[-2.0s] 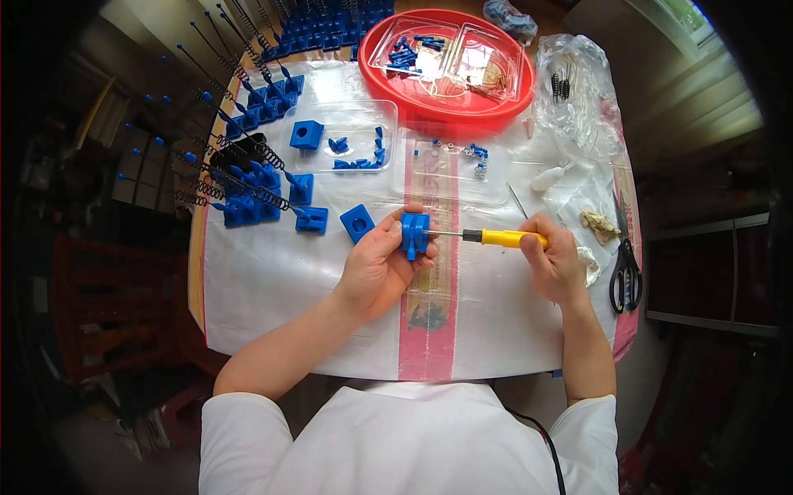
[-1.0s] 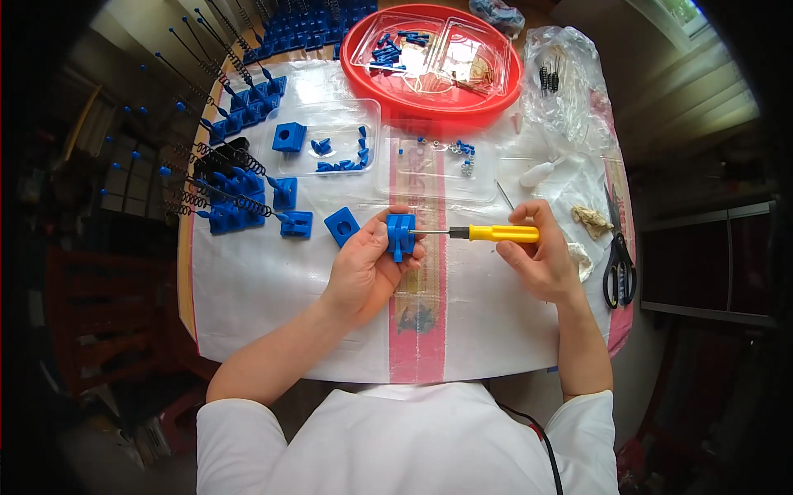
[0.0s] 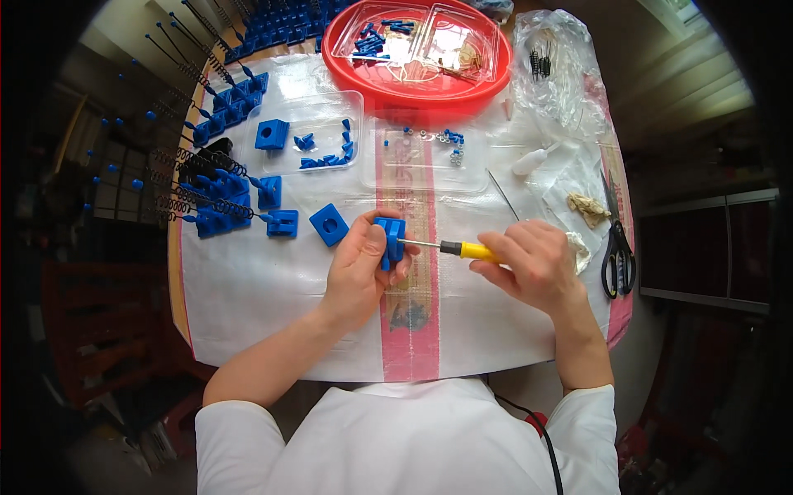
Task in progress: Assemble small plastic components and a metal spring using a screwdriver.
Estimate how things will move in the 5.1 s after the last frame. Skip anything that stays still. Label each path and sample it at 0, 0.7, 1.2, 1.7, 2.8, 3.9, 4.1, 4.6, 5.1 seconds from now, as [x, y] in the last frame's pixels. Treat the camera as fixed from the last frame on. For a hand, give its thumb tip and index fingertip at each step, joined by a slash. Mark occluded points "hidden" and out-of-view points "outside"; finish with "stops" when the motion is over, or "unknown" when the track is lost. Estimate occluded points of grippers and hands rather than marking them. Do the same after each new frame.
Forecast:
yellow-handled screwdriver: [468, 250] [468, 259] [467, 260] [557, 219] [542, 224] stops
blue plastic base with pivot stem: [389, 240] [391, 241] [391, 240] [408, 244] [422, 252] [423, 255] [422, 255] [424, 257] [420, 250]
left hand: [372, 224]/[396, 213] [386, 230]/[400, 221] [388, 231]/[401, 221] [404, 239]/[400, 212] [418, 262]/[423, 227] [422, 267]/[428, 236] [423, 268]/[428, 237] [420, 268]/[428, 235] [415, 262]/[422, 229]
right hand: [477, 263]/[494, 246] [473, 265]/[482, 265] [474, 262]/[476, 270] [562, 220]/[572, 221] [435, 273]/[434, 247] [441, 259]/[438, 245] [442, 257]/[437, 245] [441, 258]/[438, 242] [438, 259]/[437, 238]

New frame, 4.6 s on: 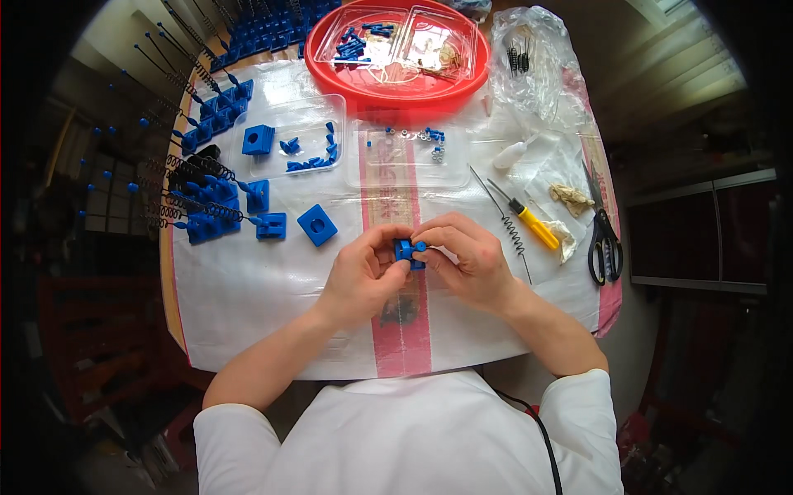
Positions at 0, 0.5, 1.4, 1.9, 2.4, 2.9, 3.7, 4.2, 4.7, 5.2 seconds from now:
blue plastic base with pivot stem: [409, 252] [404, 246] [407, 231] [400, 232] [398, 237] [398, 237] [398, 234] [398, 236] [396, 219] [394, 220]
left hand: [405, 263]/[412, 231] [400, 258]/[406, 226] [391, 260]/[390, 242] [390, 249]/[392, 220] [393, 251]/[398, 221] [394, 251]/[400, 222] [392, 258]/[391, 214] [348, 331]/[346, 295] [322, 245]/[333, 212] [348, 237]/[363, 192]
right hand: [425, 253]/[421, 237] [422, 254]/[420, 233] [417, 240]/[418, 225] [412, 244]/[409, 225] [408, 239]/[407, 225] [407, 239]/[408, 228] [410, 237]/[411, 222] [408, 239]/[411, 228] [403, 228]/[407, 207] [406, 239]/[404, 203]

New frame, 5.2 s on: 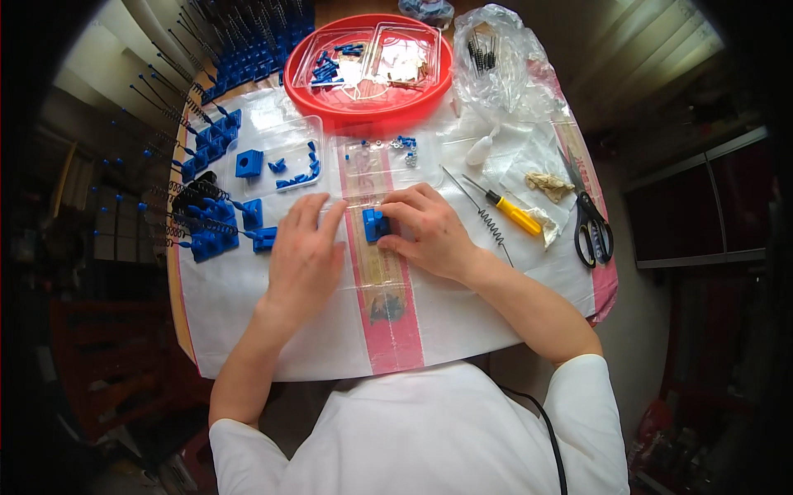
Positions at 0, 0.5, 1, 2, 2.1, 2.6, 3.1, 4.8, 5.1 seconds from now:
spring antenna on blue base: [218, 226] [218, 226] [218, 226] [218, 226] [218, 226] [218, 226] [218, 226] [328, 184] [330, 183]
left hand: [335, 244]/[342, 201] [372, 232]/[375, 212] [368, 228]/[371, 211] [379, 252]/[394, 226] [376, 278]/[401, 258] [215, 330]/[213, 319] [258, 259]/[245, 231] [323, 255]/[342, 262] [324, 254]/[341, 258]
right hand: [389, 241]/[382, 207] [387, 242]/[390, 214] [526, 77]/[530, 72] [508, 55]/[514, 52] [522, 59]/[525, 55] [488, 282]/[486, 267] [276, 242]/[265, 216] [343, 235]/[326, 235] [342, 239]/[324, 237]

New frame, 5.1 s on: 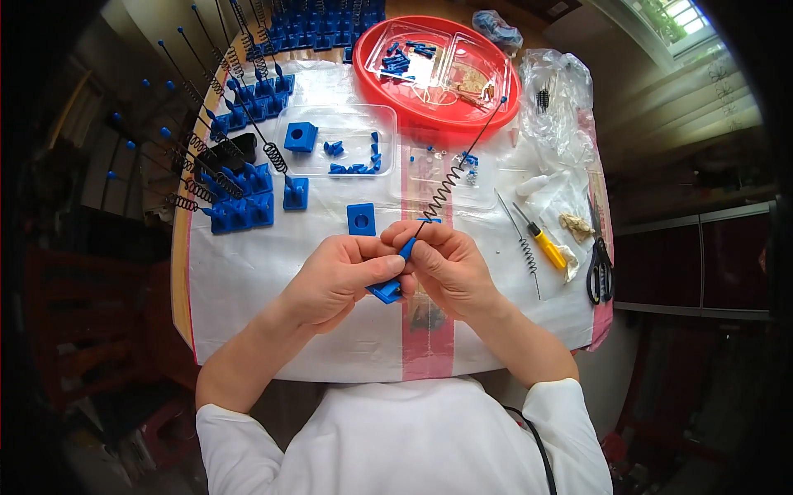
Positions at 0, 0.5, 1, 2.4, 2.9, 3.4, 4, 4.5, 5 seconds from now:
spring antenna on blue base: [444, 191] [448, 200] [448, 197] [471, 238] [466, 233] [462, 239] [420, 266] [365, 255] [279, 222]
left hand: [399, 257]/[410, 263] [400, 260]/[406, 264] [399, 261]/[410, 263] [396, 267]/[399, 269] [394, 264]/[397, 267] [385, 263]/[388, 266] [350, 288]/[351, 294] [327, 269]/[331, 256] [292, 236]/[292, 226]
right hand: [418, 244]/[397, 238] [415, 249]/[402, 239] [416, 246]/[401, 241] [477, 247]/[469, 225] [474, 245]/[470, 206] [565, 206]/[553, 199] [548, 213]/[538, 212] [462, 205]/[467, 172] [261, 103]/[264, 69]

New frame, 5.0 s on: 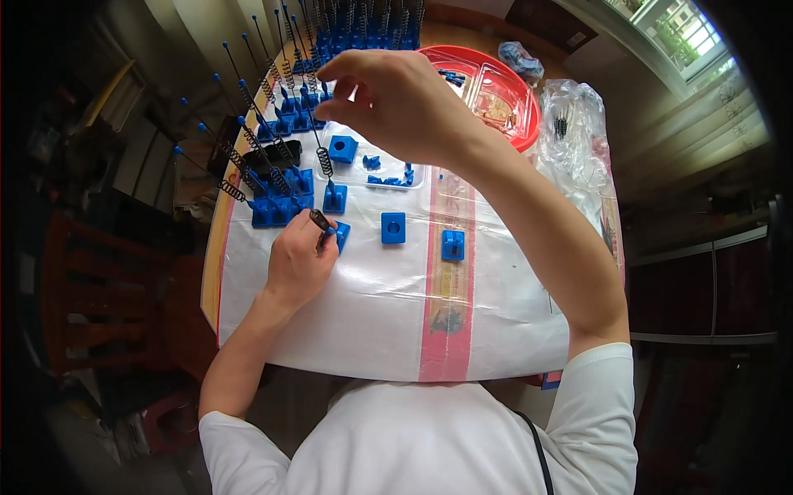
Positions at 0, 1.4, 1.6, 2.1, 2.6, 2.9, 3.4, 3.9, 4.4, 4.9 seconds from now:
spring antenna on blue base: [325, 161] [476, 242] [447, 270] [422, 299] [427, 297] [430, 295] [479, 286] [509, 281] stops
left hand: [328, 237]/[329, 227] [420, 265]/[425, 254] [391, 280]/[396, 276] [367, 306]/[370, 304] [372, 304]/[375, 301] [379, 303]/[383, 298] [411, 313]/[420, 301] [434, 310]/[437, 291] stops
right hand: [322, 112]/[324, 84] [578, 207]/[566, 197] [552, 256]/[548, 245] [523, 288]/[528, 281] [528, 285]/[534, 281] [532, 285]/[538, 278] [510, 294]/[505, 250] [506, 291]/[502, 271] [515, 289]/[507, 272] [515, 286]/[509, 271]

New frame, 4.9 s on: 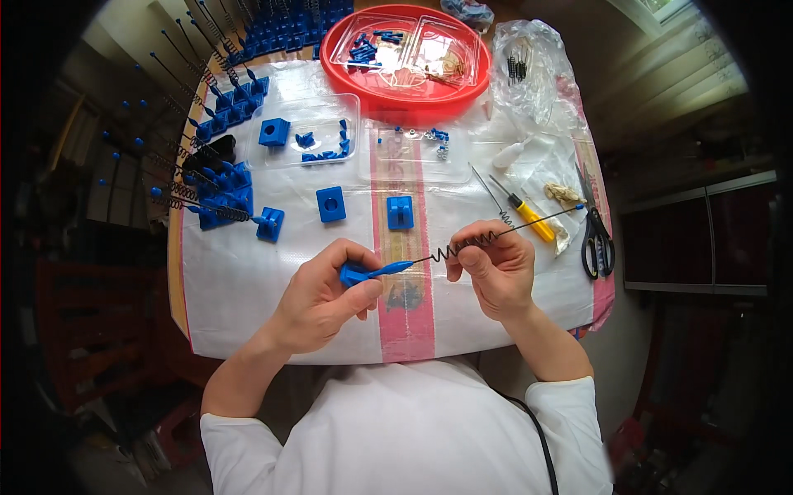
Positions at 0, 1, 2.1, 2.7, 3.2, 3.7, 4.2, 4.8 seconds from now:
spring antenna on blue base: [463, 245] [464, 243] [385, 237] [252, 151] stops
spring antenna on blue base: hidden hidden [179, 192] [179, 192] [179, 192] [187, 194] [234, 273] [452, 224]
left hand: [379, 288]/[378, 270] [377, 291]/[379, 276] [347, 275]/[350, 265] [243, 272]/[240, 252] [232, 214]/[223, 196] [232, 214]/[234, 205] [275, 312]/[290, 308] [375, 277]/[383, 274]
right hand: [465, 253]/[458, 236] [468, 250]/[459, 238] [383, 237]/[380, 212] [252, 163]/[248, 145] [264, 166]/[253, 129] [334, 197]/[325, 146] [387, 261]/[369, 232] [429, 232]/[413, 219]

